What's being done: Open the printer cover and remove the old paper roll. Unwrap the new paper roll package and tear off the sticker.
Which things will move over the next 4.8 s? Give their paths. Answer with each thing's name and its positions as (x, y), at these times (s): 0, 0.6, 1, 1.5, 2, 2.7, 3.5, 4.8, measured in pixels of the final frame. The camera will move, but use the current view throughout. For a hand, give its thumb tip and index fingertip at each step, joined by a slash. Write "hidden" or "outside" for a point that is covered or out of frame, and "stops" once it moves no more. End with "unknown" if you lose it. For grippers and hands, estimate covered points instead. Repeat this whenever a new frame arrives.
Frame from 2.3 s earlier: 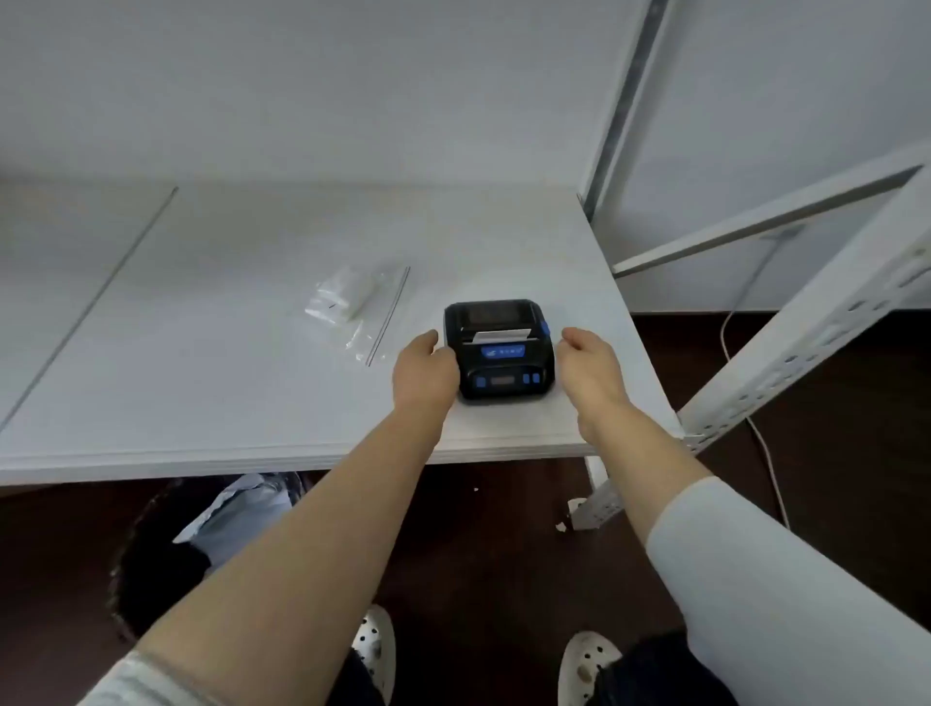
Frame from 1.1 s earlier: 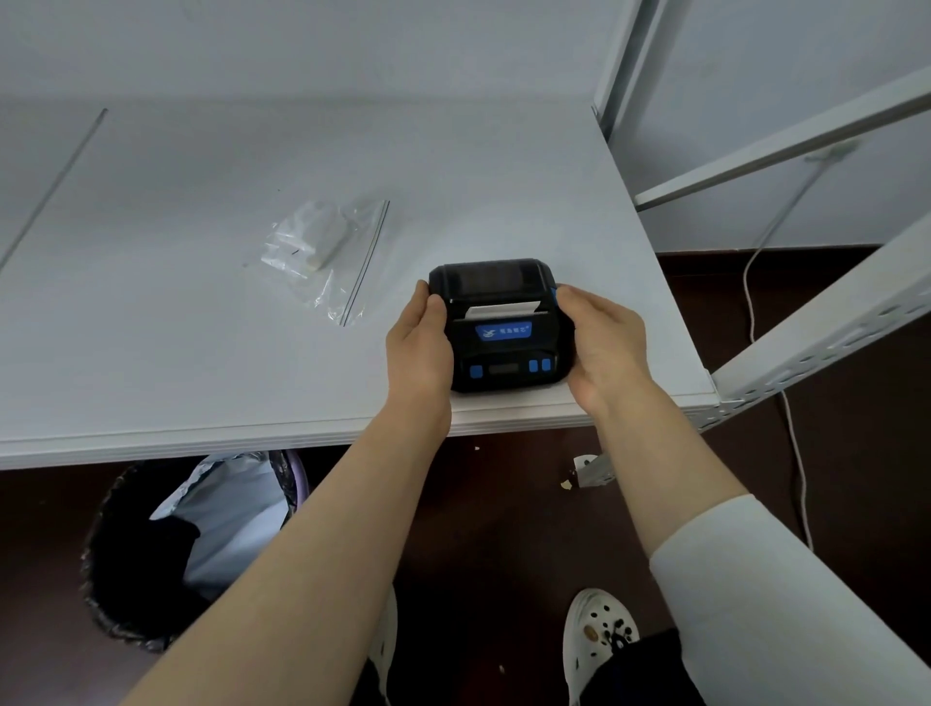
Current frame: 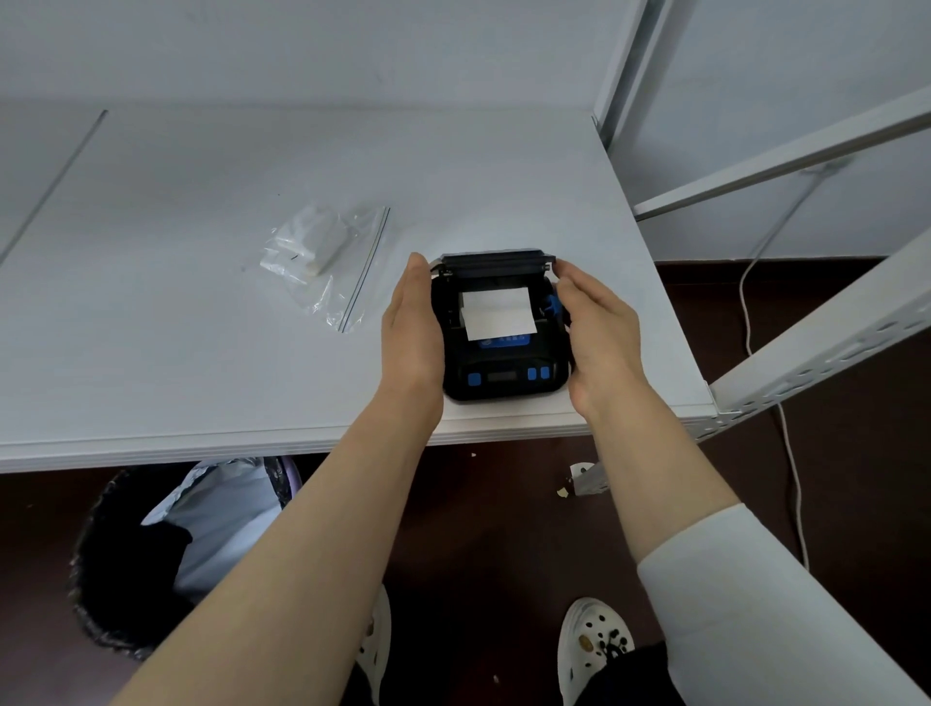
thin white paper roll with a long loose strip: (498, 313) (498, 313) (498, 313) (476, 285) (400, 309) (155, 277) (148, 322) (148, 322)
clear plastic zip bag: (326, 259) (326, 259) (326, 259) (326, 259) (326, 259) (321, 248) (296, 271) (310, 273)
left hand: (423, 254)/(433, 262) (419, 275)/(405, 241) (420, 282)/(428, 248) (456, 286)/(427, 247) (404, 275)/(399, 258) (235, 310)/(143, 264) (253, 317)/(215, 267) (278, 261)/(291, 257)
right hand: (556, 286)/(550, 265) (549, 275)/(544, 243) (556, 278)/(548, 249) (518, 277)/(512, 237) (469, 269)/(462, 217) (372, 314)/(342, 297) (319, 295)/(323, 248) (305, 255)/(301, 254)

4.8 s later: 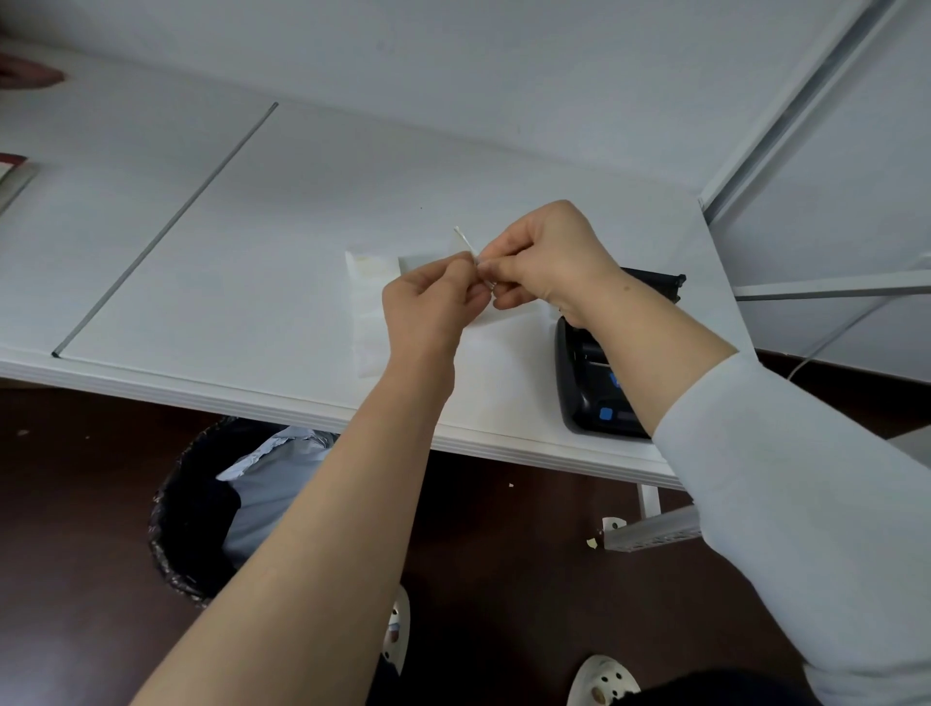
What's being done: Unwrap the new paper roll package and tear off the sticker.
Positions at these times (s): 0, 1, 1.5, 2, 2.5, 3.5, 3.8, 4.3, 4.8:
clear plastic zip bag: (487, 288) (492, 293) (499, 278) (499, 289) (502, 291) (523, 292) (526, 300) (483, 308) (461, 312)
full white paper roll: hidden hidden (509, 286) (498, 321) (485, 330) (501, 300) (510, 312) (474, 312) (467, 327)
white sticker with red border: hidden hidden hidden (506, 320) (487, 315) (487, 308) (508, 310) (467, 302) hidden
left hand: (472, 273)/(493, 273) (467, 257)/(483, 268) (457, 259)/(469, 264) (467, 280)/(446, 244) (481, 247)/(434, 226) (503, 313)/(486, 340) (493, 329)/(500, 338) (432, 262)/(447, 264) (446, 312)/(435, 304)
right hand: (487, 272)/(483, 271) (495, 270)/(493, 269) (510, 250)/(505, 243) (536, 230)/(521, 230) (574, 247)/(539, 233) (542, 237)/(556, 228) (567, 280)/(567, 306) (525, 303)/(526, 320) (501, 348)/(492, 300)

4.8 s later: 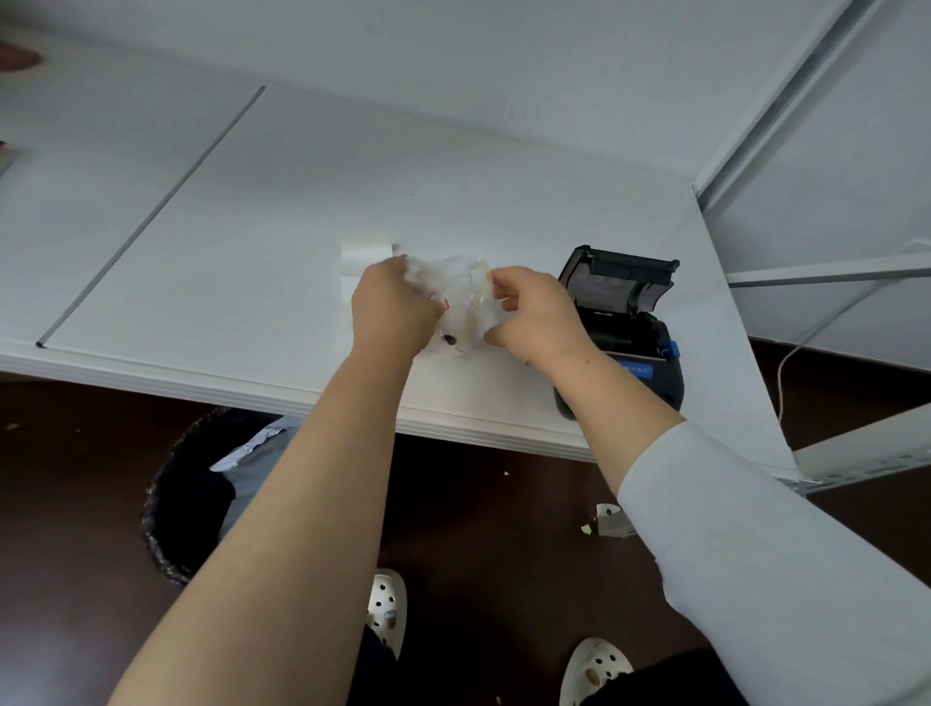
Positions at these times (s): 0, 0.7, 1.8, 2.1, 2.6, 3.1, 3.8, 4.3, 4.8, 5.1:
clear plastic zip bag: (454, 298) (434, 291) (476, 268) stops
full white paper roll: (460, 314) (478, 293) (616, 278) (627, 284) (608, 292) (567, 297) (557, 293) stops
white sticker with red border: hidden hidden (601, 275) (621, 280) (610, 292) (567, 304) (571, 308) (574, 305) (575, 308) (585, 300)
left hand: (439, 299)/(427, 291) (419, 297)/(422, 307) (619, 332)/(604, 256) (625, 326)/(604, 259) (603, 268)/(590, 273) (574, 280)/(561, 263) (576, 274)/(549, 242) (573, 265)/(548, 255) (582, 263)/(557, 260) (571, 276)/(563, 257)
right hand: (494, 335)/(485, 287) (468, 325)/(490, 250) (649, 278)/(620, 285) (672, 274)/(621, 285) (634, 273)/(641, 280) (592, 299)/(594, 271) (598, 291)/(590, 286) (603, 290)/(593, 283) (572, 304)/(577, 296) (578, 292)/(592, 293)

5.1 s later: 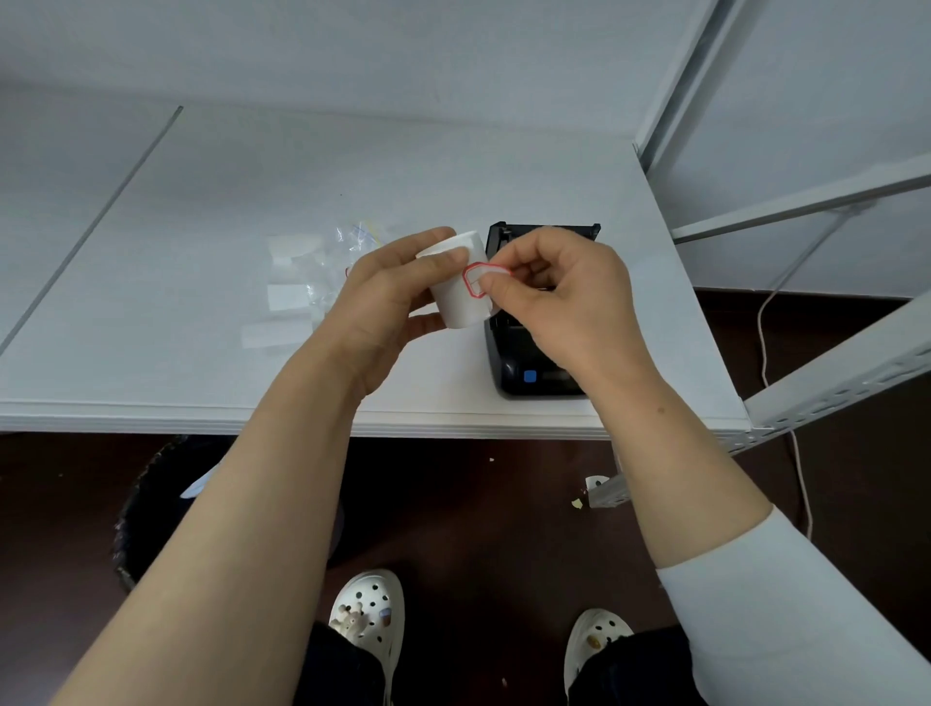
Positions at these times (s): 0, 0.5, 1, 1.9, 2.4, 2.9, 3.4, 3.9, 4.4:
full white paper roll: (458, 280) (450, 285) (447, 285) (440, 289) (438, 285) (442, 278) (433, 276) (235, 239) (209, 286)
white sticker with red border: (482, 278) (472, 283) (467, 281) (460, 285) (462, 287) (459, 280) (466, 270) (421, 259) (287, 293)
left hand: (466, 256)/(467, 237) (466, 250)/(455, 241) (470, 244)/(453, 247) (456, 248)/(457, 260) (452, 239)/(453, 266) (461, 225)/(477, 259) (446, 222)/(463, 257) (246, 187)/(252, 220) (212, 235)/(209, 274)
right hand: (474, 271)/(487, 270) (474, 277)/(477, 265) (479, 281)/(475, 277) (466, 284)/(470, 284) (473, 286)/(473, 279) (469, 276)/(474, 271) (481, 263)/(480, 256) (417, 263)/(422, 251) (280, 297)/(284, 295)

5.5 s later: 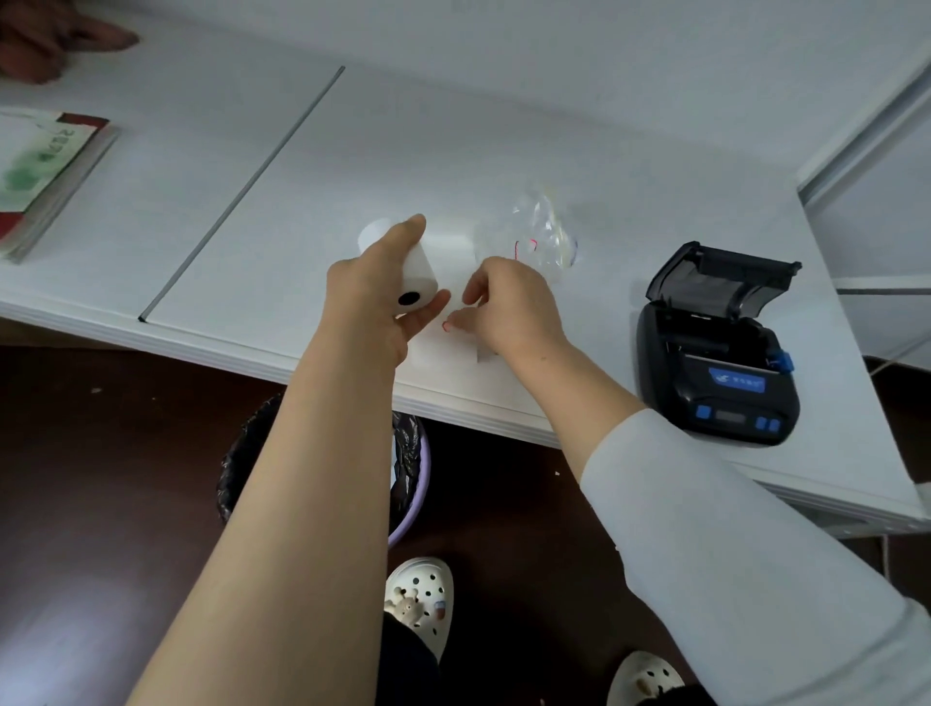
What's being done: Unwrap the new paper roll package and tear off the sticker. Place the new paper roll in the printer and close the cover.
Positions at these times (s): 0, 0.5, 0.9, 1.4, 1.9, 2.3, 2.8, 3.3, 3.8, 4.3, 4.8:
black portable label printer: (720, 357) (720, 357) (720, 357) (720, 357) (720, 357) (720, 357) (720, 357) (720, 357) (775, 369) (773, 377) (749, 375)
full white paper roll: (399, 263) (642, 299) (823, 315) (879, 318) (793, 343) (778, 350) (790, 355) (793, 346) (792, 344) (813, 365) (844, 348)
left hand: (425, 214)/(403, 250) (656, 346)/(624, 276) (739, 341)/(738, 243) (807, 284)/(785, 282) (739, 311)/(717, 265) (714, 317)/(718, 294) (749, 384)/(706, 336) (733, 356)/(709, 351) (727, 335)/(724, 339) (741, 351)/(750, 346) (703, 295)/(700, 308)
right hand: (449, 317)/(467, 296) (655, 260)/(640, 296) (806, 298)/(797, 323) (852, 303)/(835, 299) (791, 319)/(778, 307) (786, 320)/(750, 325) (757, 396)/(721, 342) (761, 338)/(737, 333) (818, 300)/(795, 254) (803, 320)/(800, 282) (776, 347)/(775, 328)

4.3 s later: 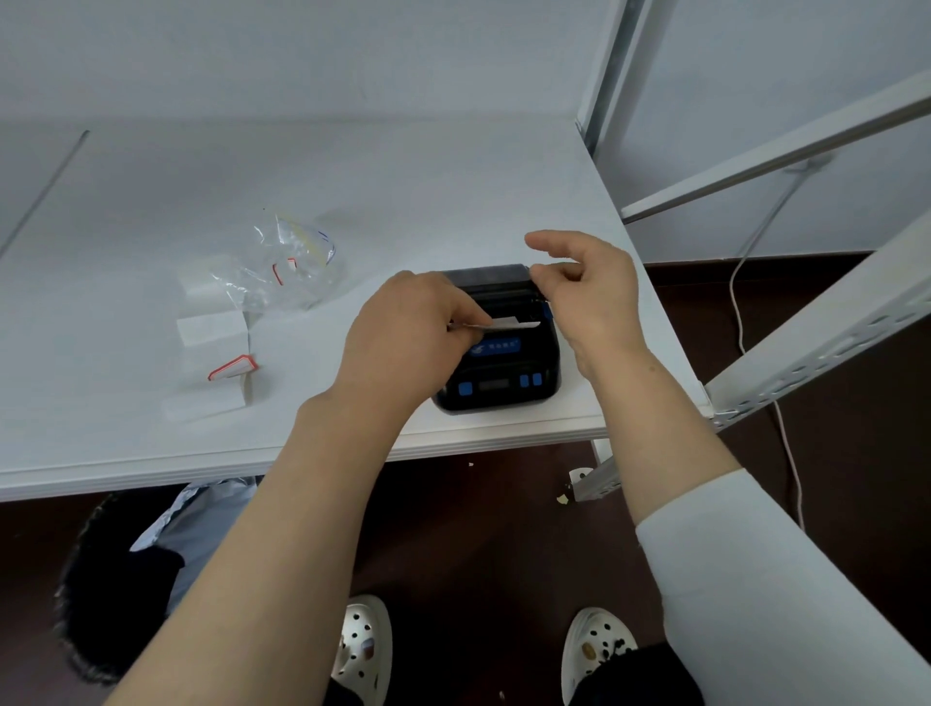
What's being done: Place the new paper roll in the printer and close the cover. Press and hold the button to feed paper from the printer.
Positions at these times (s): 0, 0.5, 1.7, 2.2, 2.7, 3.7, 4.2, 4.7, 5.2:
full white paper roll: (499, 320) (498, 299) stops
left hand: (477, 318)/(492, 309) (419, 276)/(427, 288) (444, 342)/(457, 325) (467, 421)/(465, 329) (477, 374)/(475, 316) (476, 364)/(472, 315) stops
right hand: (541, 267)/(528, 232) (534, 299)/(537, 279) (541, 309)/(523, 305) (551, 304)/(523, 312) (555, 303)/(528, 311) (557, 309)/(531, 326) (556, 307)/(528, 325) stops

